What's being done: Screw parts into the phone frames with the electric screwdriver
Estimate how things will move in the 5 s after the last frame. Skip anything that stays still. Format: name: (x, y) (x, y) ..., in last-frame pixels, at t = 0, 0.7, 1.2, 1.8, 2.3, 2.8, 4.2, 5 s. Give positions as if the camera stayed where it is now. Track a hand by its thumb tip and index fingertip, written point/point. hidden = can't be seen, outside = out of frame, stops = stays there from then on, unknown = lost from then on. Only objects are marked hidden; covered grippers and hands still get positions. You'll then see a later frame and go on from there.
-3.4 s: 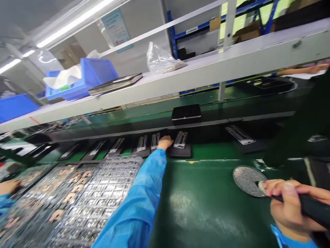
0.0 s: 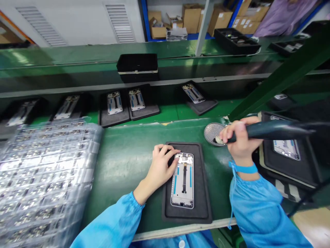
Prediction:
dark electric screwdriver: (263, 130) (215, 140) (211, 139) (208, 147) (220, 148) (233, 148) (267, 121) (251, 121)
black tray with phone frame: (185, 183) (186, 186) (187, 185) (187, 190) (187, 190) (187, 190) (186, 162) (186, 157)
left hand: (176, 158)/(180, 152) (181, 159)/(184, 152) (182, 159)/(184, 152) (159, 188)/(161, 178) (44, 154)/(29, 148) (61, 142)/(46, 146) (185, 179)/(184, 174) (180, 175)/(185, 170)
right hand: (236, 123)/(240, 127) (188, 142)/(195, 141) (183, 144)/(191, 142) (183, 148)/(198, 143) unknown

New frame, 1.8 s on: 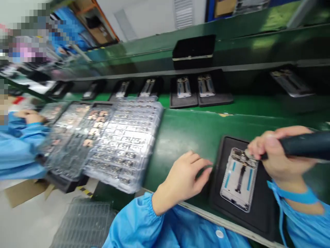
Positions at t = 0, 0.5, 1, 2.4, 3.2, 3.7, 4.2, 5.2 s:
dark electric screwdriver: (302, 147) (329, 152) outside outside outside outside outside outside
black tray with phone frame: (241, 183) (241, 183) (241, 183) (245, 156) (247, 151) (249, 148) (249, 146) (255, 142)
left hand: (206, 169)/(208, 162) (131, 114)/(123, 108) (139, 108)/(130, 109) (230, 174)/(230, 169) (226, 168)/(234, 165) (230, 165)/(236, 163) (237, 163)/(239, 166) (208, 135)/(209, 122)

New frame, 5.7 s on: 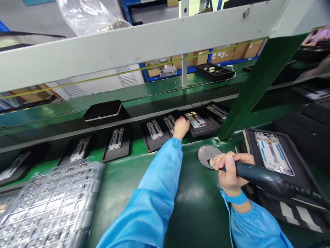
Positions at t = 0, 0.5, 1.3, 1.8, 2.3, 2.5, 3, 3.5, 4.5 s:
dark electric screwdriver: (253, 174) (242, 171) (253, 159) (254, 158) (242, 139) (212, 120) (213, 124) (240, 142) (234, 142)
black tray with phone frame: (186, 149) (196, 125) stops
black tray with phone frame: (171, 124) (171, 123) (166, 133) (156, 139) (160, 191) (163, 223) (165, 214) (173, 223) (173, 222)
right hand: (227, 157)/(232, 162) (219, 157)/(223, 160) (230, 147)/(237, 150) (232, 146)/(237, 150) (223, 129)/(228, 134) (198, 118)/(203, 124) (196, 120)/(207, 122) (221, 137)/(229, 141) (213, 138)/(224, 141)

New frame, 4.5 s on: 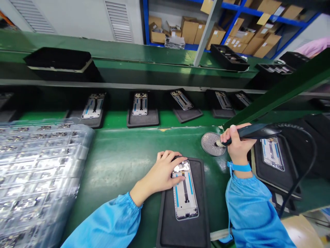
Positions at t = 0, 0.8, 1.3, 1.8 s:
dark electric screwdriver: (249, 132) (237, 155) (216, 153) (211, 150)
left hand: (183, 178)/(187, 160) (177, 168)/(184, 157) (180, 169)/(186, 157) (180, 168)/(186, 157)
right hand: (230, 124)/(234, 130) (211, 150)/(218, 151) (191, 153)/(201, 152) (178, 155)/(190, 152)

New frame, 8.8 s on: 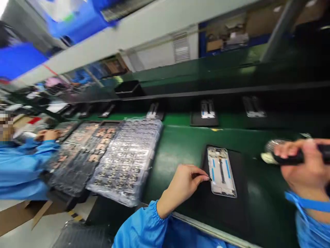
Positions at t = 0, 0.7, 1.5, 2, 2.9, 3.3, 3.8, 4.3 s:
dark electric screwdriver: hidden outside outside outside outside (295, 163) (287, 170) outside
black tray with phone frame: (224, 180) (221, 180) (228, 170) (231, 167) (234, 167) (236, 168) (237, 167) (216, 149)
left hand: (206, 179)/(208, 180) (227, 194)/(230, 193) (229, 182)/(231, 165) (229, 178)/(236, 164) (232, 179)/(240, 165) (235, 181)/(241, 167) (230, 167)/(238, 156) (196, 139)/(197, 133)

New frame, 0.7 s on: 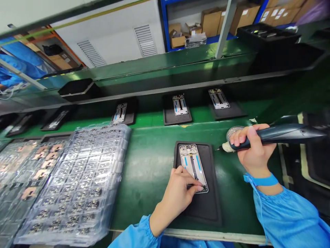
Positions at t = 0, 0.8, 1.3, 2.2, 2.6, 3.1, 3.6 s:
dark electric screwdriver: (271, 136) (304, 111) (289, 120) (302, 127) (247, 157) (242, 164) (287, 170)
black tray with phone frame: (195, 177) (200, 165) (203, 162) (205, 161) (207, 162) (207, 161) (188, 147)
left hand: (202, 189)/(204, 187) (203, 176)/(202, 159) (202, 172)/(206, 157) (205, 173)/(209, 158) (207, 174)/(211, 159) (201, 163)/(206, 150) (168, 140)/(168, 133)
right hand: (248, 128)/(251, 133) (276, 104)/(283, 111) (263, 112)/(273, 118) (271, 121)/(279, 127) (226, 164)/(226, 160) (217, 167)/(221, 165) (246, 163)/(240, 169)

